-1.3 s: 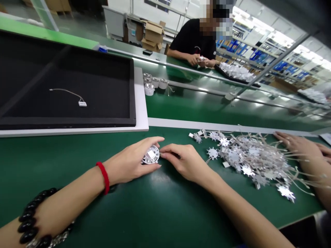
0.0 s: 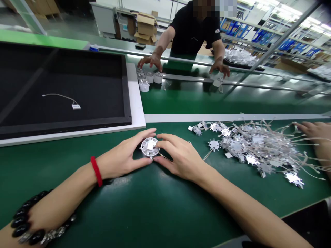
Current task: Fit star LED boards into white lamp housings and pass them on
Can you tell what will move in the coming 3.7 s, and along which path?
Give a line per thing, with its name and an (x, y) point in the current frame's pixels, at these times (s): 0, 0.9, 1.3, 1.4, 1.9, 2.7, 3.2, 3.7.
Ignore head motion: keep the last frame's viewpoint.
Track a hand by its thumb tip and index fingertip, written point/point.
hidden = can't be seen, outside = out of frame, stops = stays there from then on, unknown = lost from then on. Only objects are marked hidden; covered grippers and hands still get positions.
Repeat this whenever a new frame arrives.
white round lamp housing: (150, 147) (150, 142) (173, 95) (193, 82) (186, 71) stops
left hand: (152, 158)/(155, 129) (149, 140)/(148, 126) (146, 141)/(151, 136) (146, 142)/(151, 140) (148, 147)/(154, 144) (147, 154)/(154, 151) stops
right hand: (155, 156)/(155, 148) (155, 153)/(153, 142) (174, 107)/(175, 102) (183, 99)/(186, 92) (152, 108)/(154, 101) (156, 94)/(163, 90) (163, 93)/(168, 88) (153, 100)/(157, 94)

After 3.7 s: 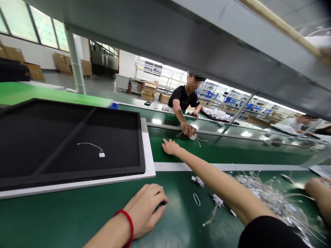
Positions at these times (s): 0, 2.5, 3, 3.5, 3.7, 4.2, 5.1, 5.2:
right hand: (161, 147)/(163, 143) (168, 221)/(164, 198) (166, 218)/(163, 202) (171, 217)/(171, 200) (176, 214)/(174, 198) (178, 216)/(174, 200) (179, 216)/(178, 197) (179, 215)/(178, 197)

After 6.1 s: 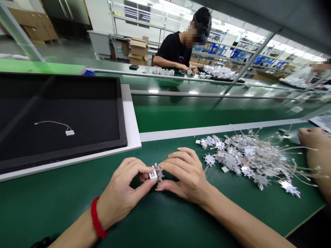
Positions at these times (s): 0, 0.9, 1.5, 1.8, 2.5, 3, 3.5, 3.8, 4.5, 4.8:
star LED board with wire: (158, 174) (157, 178) (153, 172) (154, 175) (152, 169) (142, 164) stops
star LED board with wire: (204, 143) (204, 143) (204, 143) (204, 143) (204, 143) (204, 143) (204, 143) (202, 143) (197, 140) (165, 173)
left hand: (152, 176)/(153, 176) (158, 181)/(158, 179) (155, 170)/(155, 177) (157, 172)/(156, 180) (156, 169)/(154, 172) (144, 161)/(142, 157) (141, 163)/(140, 156) (140, 163)/(142, 159) (141, 167)/(147, 166) (156, 180)/(159, 166)
right hand: (154, 187)/(160, 169) (156, 193)/(159, 170) (168, 167)/(160, 167) (170, 165)/(162, 170) (164, 165)/(160, 166) (173, 157)/(170, 159) (172, 158)/(169, 158) (200, 143)/(194, 138) (198, 139)/(194, 139) (173, 166)/(168, 161)

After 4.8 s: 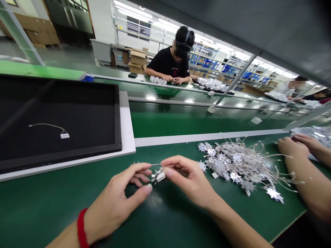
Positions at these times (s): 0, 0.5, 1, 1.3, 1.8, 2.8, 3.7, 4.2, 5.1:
star LED board with wire: (157, 176) (152, 178) (152, 183) (154, 186) (151, 182) (147, 186) (150, 182) (146, 187) (135, 187)
left hand: (148, 183)/(152, 170) (151, 178)/(148, 170) (154, 181)/(156, 174) (153, 183)/(159, 175) (151, 180)/(154, 174) (145, 182)/(151, 176) (149, 185)/(152, 169) (144, 191)/(151, 178) (134, 190)/(140, 178)
right hand: (164, 170)/(160, 165) (158, 181)/(153, 170) (158, 184)/(152, 182) (157, 183)/(147, 181) (159, 175)/(152, 177) (156, 187)/(151, 187) (155, 180)/(156, 190) (154, 183)/(156, 190) (155, 183)/(155, 183)

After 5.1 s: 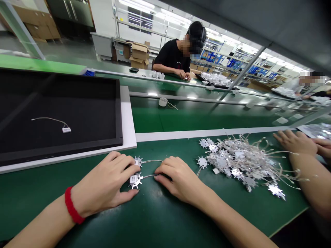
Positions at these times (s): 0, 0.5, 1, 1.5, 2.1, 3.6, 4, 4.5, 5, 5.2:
star LED board with wire: (202, 162) (202, 162) (202, 162) (202, 162) (202, 162) (203, 164) (192, 160) (166, 173) (150, 180) (149, 178)
left hand: (135, 184)/(140, 172) (135, 185)/(132, 176) (136, 187)/(145, 163) (135, 182)/(136, 173) (137, 186)/(134, 172) (136, 170)/(132, 173) (134, 169)/(132, 173) (149, 186)/(151, 179) (153, 185)/(153, 166) (149, 182)/(151, 165)
right hand: (156, 177)/(155, 178) (156, 177)/(156, 176) (153, 180)/(153, 178) (152, 174)/(153, 177) (154, 169)/(155, 174) (204, 166)/(197, 164) (198, 154)/(198, 159) (172, 159)/(174, 163) (160, 168)/(162, 174) (160, 168)/(162, 173)

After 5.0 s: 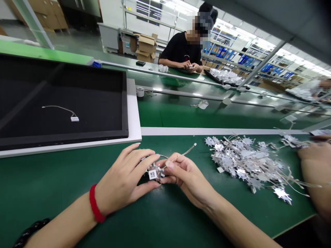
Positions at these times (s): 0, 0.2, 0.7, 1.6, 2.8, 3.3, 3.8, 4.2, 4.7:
star LED board with wire: (156, 172) (154, 171) (141, 164) (131, 162) (131, 164) stops
left hand: (157, 177)/(158, 159) (154, 175)/(157, 158) (141, 167)/(147, 153) (131, 164)/(134, 155) (133, 168)/(135, 158) (133, 169)/(135, 158) (134, 171)/(135, 158) (134, 171)/(135, 158) (130, 155)/(131, 156)
right hand: (166, 162)/(167, 168) (167, 161)/(167, 167) (172, 156)/(175, 162) (166, 155)/(164, 158) (164, 157)/(163, 160) (164, 157)/(163, 160) (165, 157)/(163, 156) (165, 158)/(164, 158) (169, 153)/(167, 156)

